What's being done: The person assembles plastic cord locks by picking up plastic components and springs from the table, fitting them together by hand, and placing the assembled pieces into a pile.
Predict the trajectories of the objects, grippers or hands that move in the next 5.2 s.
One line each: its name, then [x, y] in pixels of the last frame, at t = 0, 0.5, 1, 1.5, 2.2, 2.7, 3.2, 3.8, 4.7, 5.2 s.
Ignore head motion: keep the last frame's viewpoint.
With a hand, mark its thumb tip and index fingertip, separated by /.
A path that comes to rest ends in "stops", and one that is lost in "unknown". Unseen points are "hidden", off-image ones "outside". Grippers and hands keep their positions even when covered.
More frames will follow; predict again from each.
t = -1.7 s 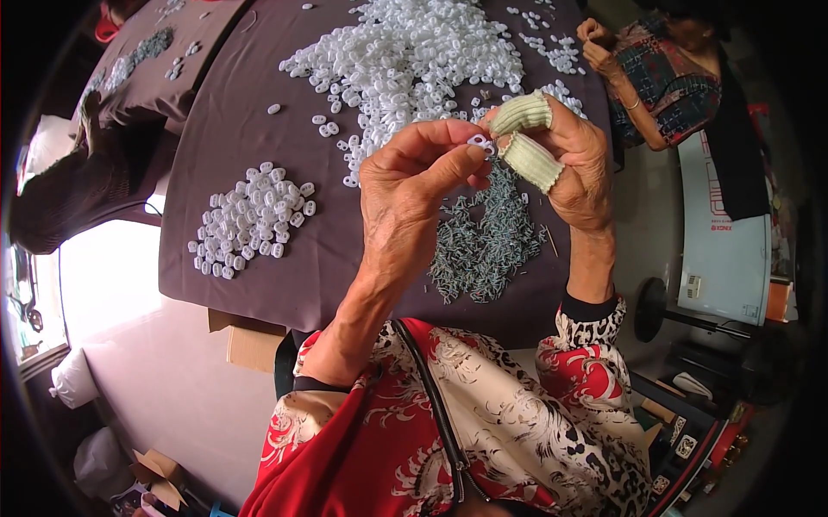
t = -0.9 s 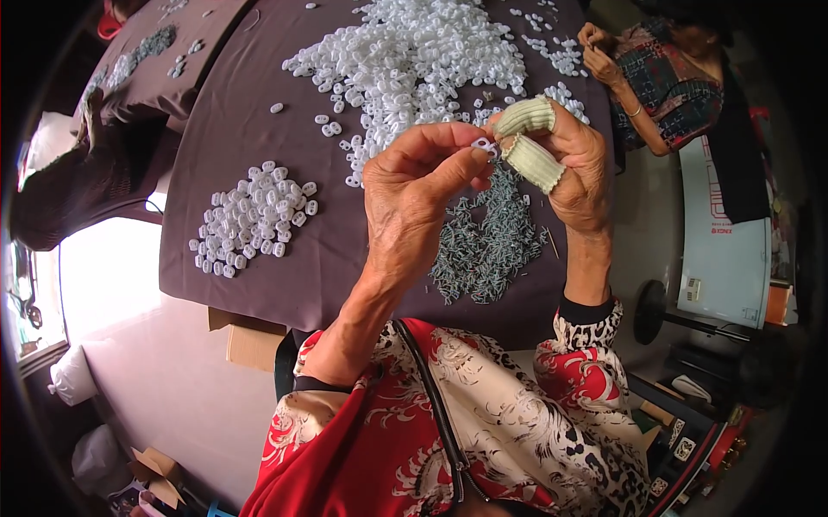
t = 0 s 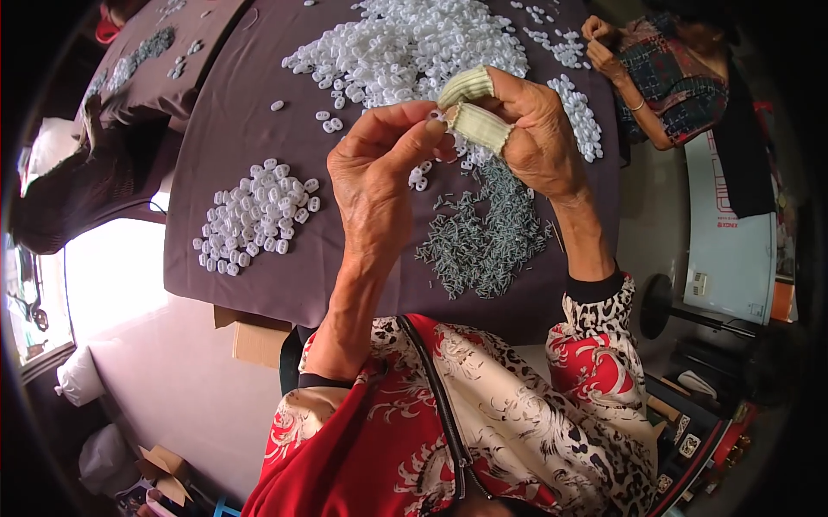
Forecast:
white plastic cord lock plunger: [436, 116] [438, 113] [406, 102] [403, 107] [453, 126] [455, 120] [450, 110] [494, 111] [482, 115] [478, 114]
white oval cord lock housing: hidden hidden hidden hidden [462, 139] [471, 130] [478, 115] [519, 89] [504, 94] [496, 97]
small metal spring: [444, 115] [447, 116] hidden hidden hidden hidden [461, 103] [509, 106] [495, 109] hidden
left hand: [432, 125]/[431, 111] [435, 122]/[434, 109] [402, 108]/[402, 89] [400, 111]/[405, 99] [445, 129]/[445, 125] [451, 125]/[449, 121] [464, 113]/[457, 105] [510, 115]/[502, 100] [495, 118]/[494, 114] [493, 117]/[489, 111]
right hand: [473, 118]/[446, 106] [467, 113]/[450, 98] [439, 177]/[434, 172] [430, 185]/[429, 178] [496, 141]/[469, 122] [500, 140]/[477, 114] [498, 129]/[482, 100] [545, 92]/[525, 65] [535, 98]/[512, 70] [523, 98]/[504, 71]

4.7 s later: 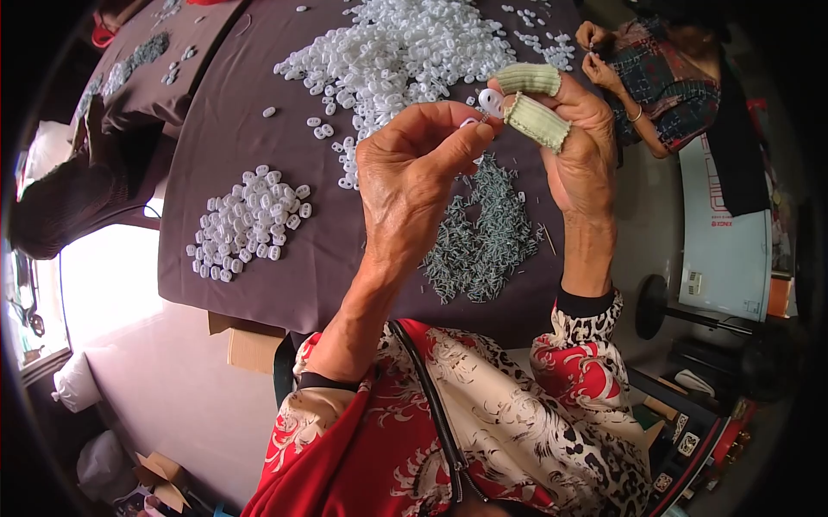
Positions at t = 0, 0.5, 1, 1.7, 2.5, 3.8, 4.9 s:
white oval cord lock housing: [492, 102] [484, 105] [482, 108] [481, 116] [480, 115] [475, 127] [481, 141]
left hand: [483, 126]/[482, 123] [481, 125]/[477, 119] [480, 128]/[475, 120] [483, 132]/[472, 115] [472, 125]/[475, 121] [460, 120]/[468, 125] [464, 136]/[471, 137]
right hand: [522, 106]/[500, 78] [511, 106]/[492, 80] [504, 109]/[488, 85] [505, 118]/[489, 96] [493, 131]/[484, 96] [488, 143]/[486, 110] [496, 154]/[499, 134]

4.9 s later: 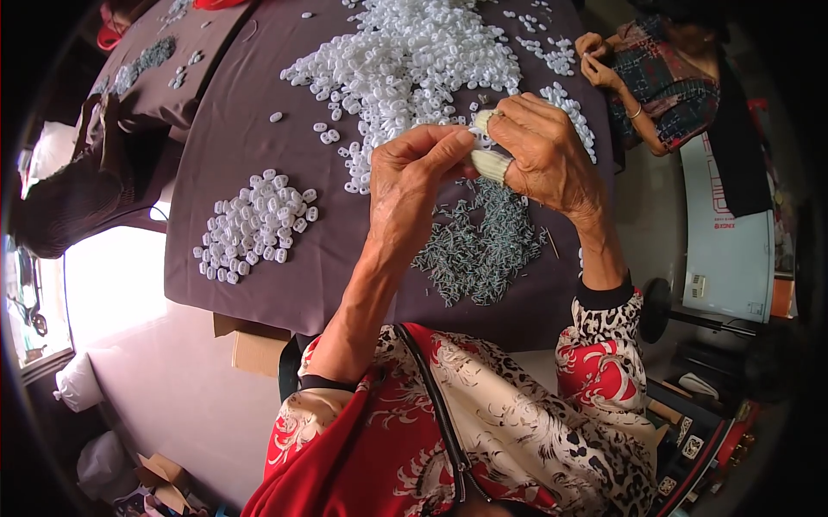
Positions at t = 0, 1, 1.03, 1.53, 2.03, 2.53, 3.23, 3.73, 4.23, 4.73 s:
white plastic cord lock plunger: [474, 136] [474, 140] [474, 140] [474, 142] [309, 162] hidden hidden hidden hidden hidden
white oval cord lock housing: [481, 140] [482, 150] [483, 151] [482, 145] [313, 162] hidden hidden hidden hidden hidden
white plastic cord lock plunger: hidden hidden hidden hidden hidden hidden [393, 194] [414, 184] [419, 174] [414, 167]
left hand: [464, 134]/[472, 137] [469, 143]/[473, 146] [469, 143]/[474, 146] [466, 140]/[472, 143] [305, 160]/[310, 161] [313, 199]/[306, 194] [394, 200]/[388, 200] [407, 185]/[410, 189] [411, 177]/[413, 179] [408, 167]/[412, 167]
right hand: [497, 153]/[499, 133] [513, 158]/[508, 146] [514, 159]/[508, 147] [506, 154]/[504, 143] [465, 172]/[464, 161] [426, 198]/[425, 191] [440, 209]/[438, 210] [440, 191]/[429, 174] [440, 180]/[434, 170] [458, 196]/[453, 193]

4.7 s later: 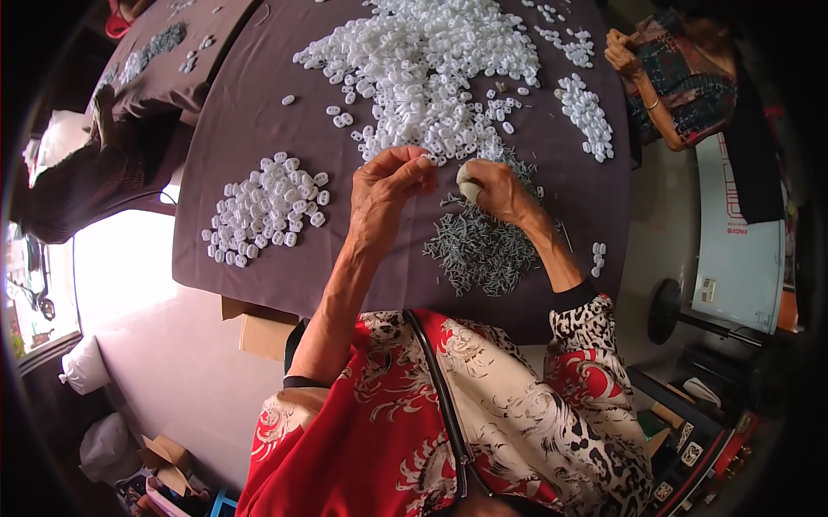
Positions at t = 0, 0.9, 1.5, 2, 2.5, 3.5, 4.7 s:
white plastic cord lock plunger: [430, 158] [509, 122] [505, 137] [506, 141] [506, 144] [492, 133] [428, 109]
small metal spring: hidden [520, 121] [516, 136] [516, 141] [517, 146] [503, 139] [438, 111]
left hand: [423, 158]/[427, 158] [506, 129]/[507, 119] [502, 144]/[502, 126] [499, 148]/[501, 134] [500, 152]/[500, 137] [486, 141]/[483, 131] [419, 106]/[421, 104]
right hand: [473, 187]/[468, 183] [540, 123]/[524, 100] [528, 135]/[517, 94] [528, 142]/[511, 95] [540, 140]/[510, 99] [531, 125]/[508, 100] [436, 185]/[434, 181]

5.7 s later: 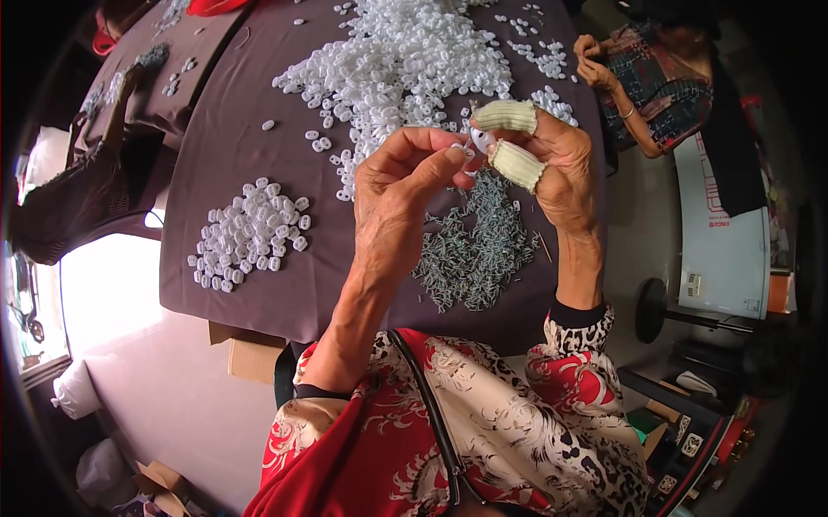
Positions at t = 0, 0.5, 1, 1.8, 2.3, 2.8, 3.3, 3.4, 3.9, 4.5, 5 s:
white plastic cord lock plunger: [463, 150] [459, 147] [465, 147] [482, 148] [480, 144] [475, 142] [467, 140] stops
white oval cord lock housing: [483, 138] [472, 146] [484, 133] [490, 121] [486, 120] [483, 116] [473, 121] [472, 121] [472, 124] stops
left hand: [459, 148]/[459, 144] [450, 144]/[455, 140] [446, 142]/[453, 145] [475, 148]/[473, 143] [469, 144]/[471, 143] [472, 146]/[473, 137] [473, 145]/[470, 143] [473, 144]/[469, 143] [470, 142]/[467, 140] [470, 144]/[466, 138] [476, 147]/[466, 137]
right hand: [504, 152]/[484, 114] [481, 156]/[477, 124] [503, 134]/[488, 116] [510, 124]/[490, 98] [510, 128]/[490, 96] [506, 126]/[491, 94] [498, 126]/[481, 97] [495, 125]/[480, 98] [493, 128]/[477, 101] [501, 134]/[478, 106] [500, 136]/[480, 109]

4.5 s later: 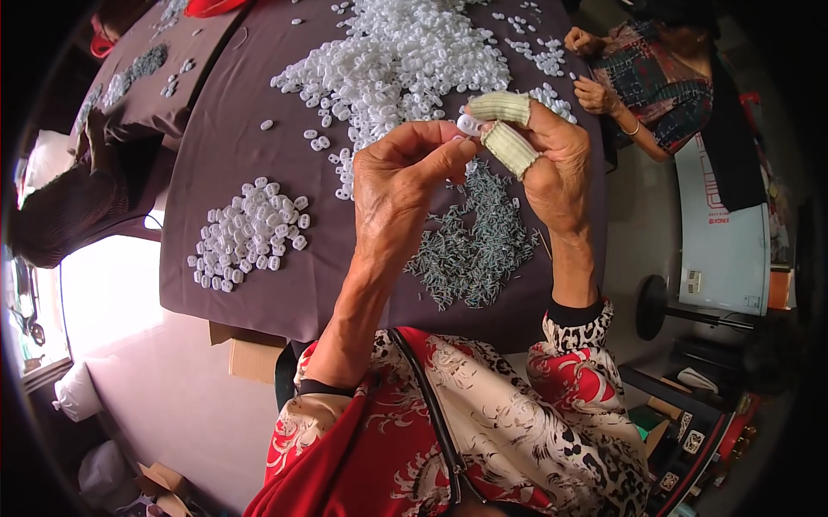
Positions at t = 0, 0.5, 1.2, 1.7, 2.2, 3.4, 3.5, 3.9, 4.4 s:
white oval cord lock housing: [470, 125] [470, 128] [468, 132] [468, 132] [467, 135] [466, 132] [467, 132] [466, 133] [468, 142]
left hand: [468, 145]/[464, 138] [474, 148]/[464, 138] [475, 150]/[463, 134] [464, 147]/[462, 130] [464, 148]/[462, 133] [450, 130]/[458, 135] stops
right hand: [500, 135]/[477, 107] [499, 137]/[478, 110] [498, 143]/[476, 116] [497, 141]/[475, 115] [500, 143]/[474, 118] [476, 156]/[476, 123] [475, 155]/[476, 122] [467, 154]/[479, 127] [466, 159]/[479, 134]

